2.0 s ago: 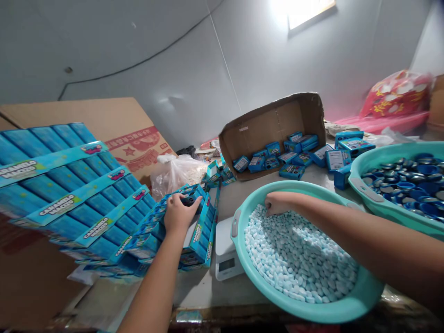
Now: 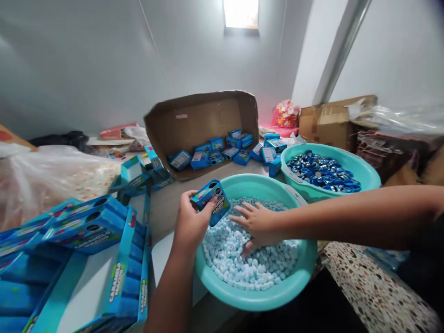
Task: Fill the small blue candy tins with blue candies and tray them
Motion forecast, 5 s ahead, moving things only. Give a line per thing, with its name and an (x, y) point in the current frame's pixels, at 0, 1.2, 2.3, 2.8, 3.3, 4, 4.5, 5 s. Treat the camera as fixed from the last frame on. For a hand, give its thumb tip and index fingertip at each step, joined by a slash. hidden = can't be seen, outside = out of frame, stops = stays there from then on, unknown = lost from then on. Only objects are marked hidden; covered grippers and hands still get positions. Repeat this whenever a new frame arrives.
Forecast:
small blue candy tin: (212, 201) (213, 205) (217, 206) (205, 200) (221, 207) (221, 212) (221, 214) (219, 209)
handful of blue candies: hidden hidden hidden (230, 226) (245, 183) (233, 191) (232, 191) hidden
left hand: (216, 198)/(200, 193) (220, 209)/(204, 201) (220, 211)/(208, 202) (215, 205)/(198, 198) (225, 211)/(214, 199) (229, 217)/(221, 204) (228, 216)/(228, 206) (222, 212)/(216, 200)
right hand: (242, 260)/(228, 218) (232, 246)/(235, 222) (222, 227)/(227, 246) (228, 203)/(218, 215) (243, 166)/(240, 171) (233, 170)/(232, 177) (235, 165)/(234, 182) (223, 179)/(217, 183)

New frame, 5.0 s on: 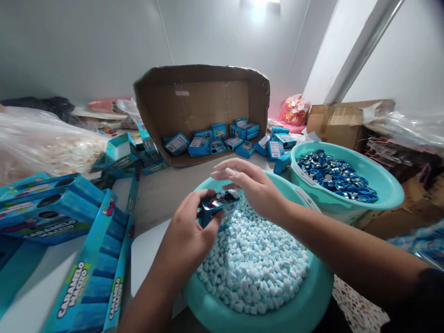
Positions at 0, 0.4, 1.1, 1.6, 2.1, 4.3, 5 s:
small blue candy tin: (216, 206) (220, 211) (212, 207) (209, 199) (211, 201) (216, 238) (223, 213)
handful of blue candies: hidden hidden hidden hidden (229, 244) (240, 189) (241, 194)
left hand: (220, 210)/(214, 194) (217, 210)/(223, 194) (212, 203)/(202, 180) (211, 203)/(200, 176) (211, 206)/(206, 179) (227, 231)/(218, 205) (229, 223)/(236, 210)
right hand: (227, 171)/(218, 174) (226, 191)/(223, 199) (227, 203)/(226, 204) (210, 228)/(210, 241) (212, 219)/(204, 242) (240, 170)/(237, 179) (238, 171)/(235, 186)

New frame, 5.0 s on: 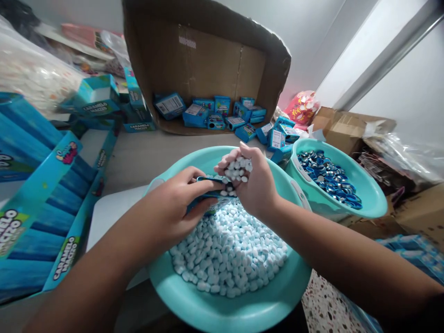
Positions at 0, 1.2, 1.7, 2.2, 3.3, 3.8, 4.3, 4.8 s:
small blue candy tin: (210, 188) (207, 186) (211, 193) (213, 192) (100, 205) (96, 207) stops
small blue candy tin: hidden hidden hidden hidden (282, 155) (279, 160) (262, 160) (202, 161)
left hand: (215, 200)/(225, 189) (207, 195)/(209, 166) (213, 204)/(215, 172) (207, 199)/(211, 169) (86, 200)/(73, 184) (169, 226)/(186, 215) (206, 189)/(205, 165) (205, 146)/(223, 141)
right hand: (239, 143)/(232, 160) (223, 191)/(222, 188) unknown

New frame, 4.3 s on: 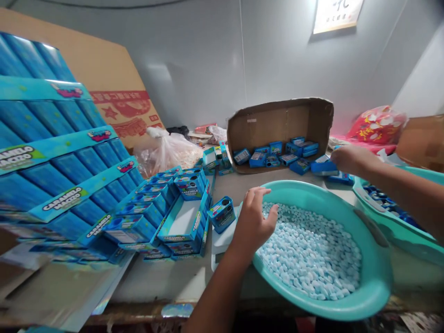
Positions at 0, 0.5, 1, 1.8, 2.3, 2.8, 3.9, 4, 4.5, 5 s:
small blue candy tin: (315, 188) (272, 189) (269, 196) (268, 192) (273, 195) (271, 197) (286, 214) (286, 214) (287, 213) (291, 214)
handful of blue candies: hidden hidden hidden hidden hidden hidden (304, 193) (304, 194) (296, 196) (292, 201)
left hand: (274, 206)/(272, 192) (274, 183)/(281, 178) (278, 205)/(272, 183) (275, 204)/(273, 180) (274, 206)/(277, 188) (272, 208)/(271, 190) (280, 224)/(288, 209) (280, 223)/(289, 208) (281, 222)/(287, 207) (282, 221)/(290, 204)

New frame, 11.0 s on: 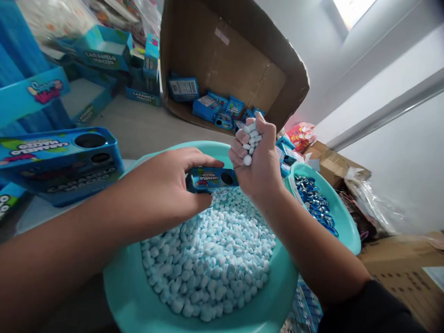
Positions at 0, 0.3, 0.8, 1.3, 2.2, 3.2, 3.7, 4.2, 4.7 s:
small blue candy tin: (212, 179) (211, 180) (212, 180) (211, 179) (200, 170) (217, 154) (225, 153) (220, 156) (221, 158)
handful of blue candies: (250, 142) (247, 146) (243, 151) (236, 148) hidden hidden hidden hidden hidden
left hand: (213, 194)/(222, 168) (212, 193)/(224, 170) (210, 194)/(226, 172) (212, 194)/(228, 173) (206, 179)/(201, 130) (183, 167)/(180, 152) unknown
right hand: (245, 104)/(233, 115) (245, 109)/(229, 121) (207, 130)/(206, 132) (254, 115)/(221, 144) (206, 160)/(211, 149) (224, 143)/(226, 139) (222, 147)/(235, 124) (216, 152)/(225, 128) (217, 153)/(225, 128)

